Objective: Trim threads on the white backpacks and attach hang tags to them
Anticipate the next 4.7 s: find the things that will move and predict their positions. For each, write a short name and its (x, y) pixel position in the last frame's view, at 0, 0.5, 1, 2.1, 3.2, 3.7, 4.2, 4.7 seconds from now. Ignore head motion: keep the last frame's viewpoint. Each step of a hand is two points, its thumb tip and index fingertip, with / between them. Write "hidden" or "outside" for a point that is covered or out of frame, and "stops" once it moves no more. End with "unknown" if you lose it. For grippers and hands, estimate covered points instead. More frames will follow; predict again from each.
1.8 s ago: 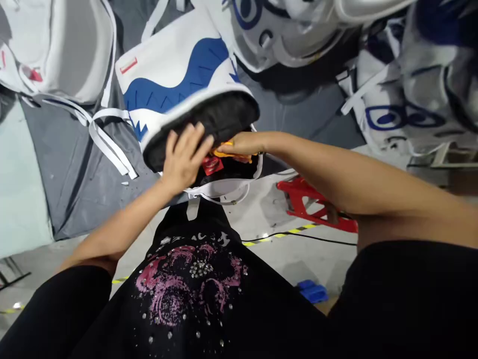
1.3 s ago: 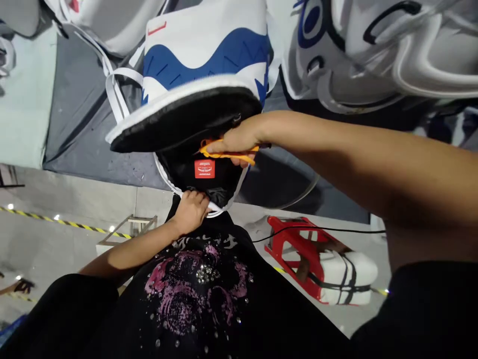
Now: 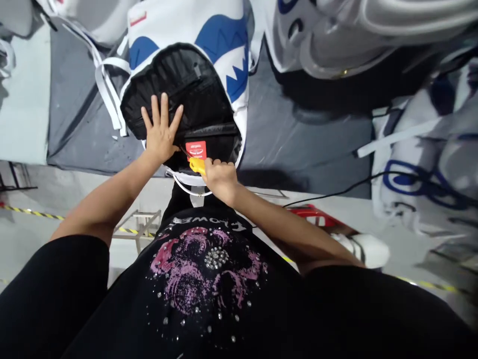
white backpack with blue shark mouth: (187, 85) (239, 105) (258, 136) (237, 120) (177, 87) (181, 96) (184, 93) (179, 76)
orange air blow gun: (198, 166) (216, 167) (257, 193) (286, 178) (299, 144) (290, 196) (272, 166) (217, 144)
left hand: (194, 138)/(181, 102) (195, 86)/(220, 39) (213, 77)/(209, 46) (205, 90)/(204, 70) (170, 109)/(174, 71) (167, 145)/(169, 119) (178, 196)/(197, 173) (161, 93)/(167, 63)
right hand: (205, 171)/(210, 161) (234, 182)/(225, 169) (279, 226)/(274, 196) (330, 233)/(308, 215) (291, 155)/(303, 163) (279, 194)/(277, 198) (259, 169)/(264, 166) (204, 148)/(192, 146)

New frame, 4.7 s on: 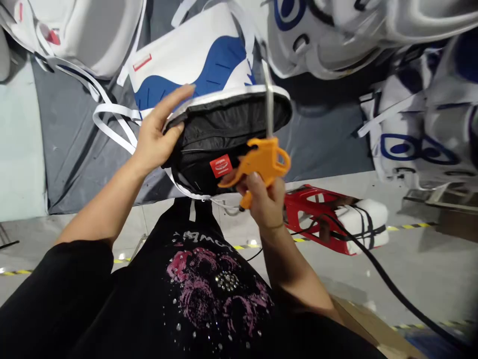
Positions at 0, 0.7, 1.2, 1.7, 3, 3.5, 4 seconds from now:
white backpack with blue shark mouth: (205, 105) (198, 94) (203, 103) (206, 105) hidden (206, 151) (190, 149)
orange air blow gun: (261, 165) (179, 132) (168, 142) (166, 141) (289, 243) (297, 134) (298, 150)
left hand: (190, 124)/(190, 94) (177, 121)/(181, 126) (159, 131)/(165, 134) (158, 134)/(165, 134) unknown
right hand: (251, 171)/(227, 169) (209, 173)/(202, 172) (198, 189)/(195, 188) unknown

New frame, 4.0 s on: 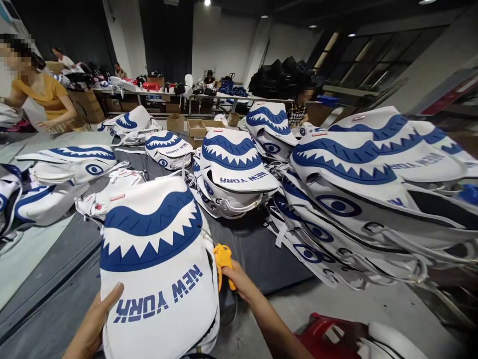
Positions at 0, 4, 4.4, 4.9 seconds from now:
red plastic stool with white cushion: (351, 339) outside hidden hidden
left hand: (123, 278)/(121, 270) (401, 208)/(396, 209) (392, 207)/(389, 206) unknown
right hand: (218, 268)/(212, 261) outside (412, 204)/(417, 202) (419, 206)/(416, 205)

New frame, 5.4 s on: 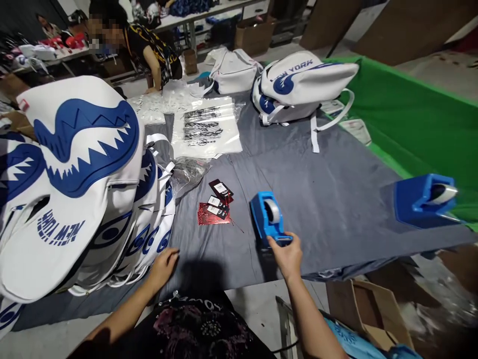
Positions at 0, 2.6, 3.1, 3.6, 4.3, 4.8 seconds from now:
blue tape dispenser: (269, 219) hidden (396, 191) (392, 195) stops
blue tape dispenser: (426, 199) (426, 199) (426, 199) (445, 198) (430, 202) (428, 197)

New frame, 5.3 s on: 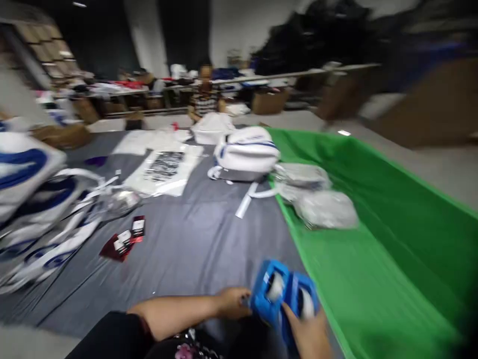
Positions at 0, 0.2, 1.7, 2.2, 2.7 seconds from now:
blue tape dispenser: (295, 288) (295, 285) outside hidden hidden
left hand: (242, 292)/(242, 286) (242, 307)/(240, 292) unknown

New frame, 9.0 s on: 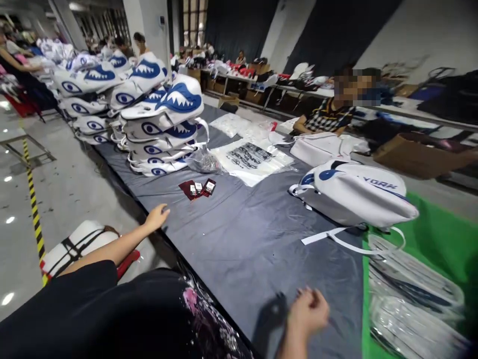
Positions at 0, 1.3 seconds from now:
left hand: (173, 215)/(171, 211) (121, 162)/(123, 162)

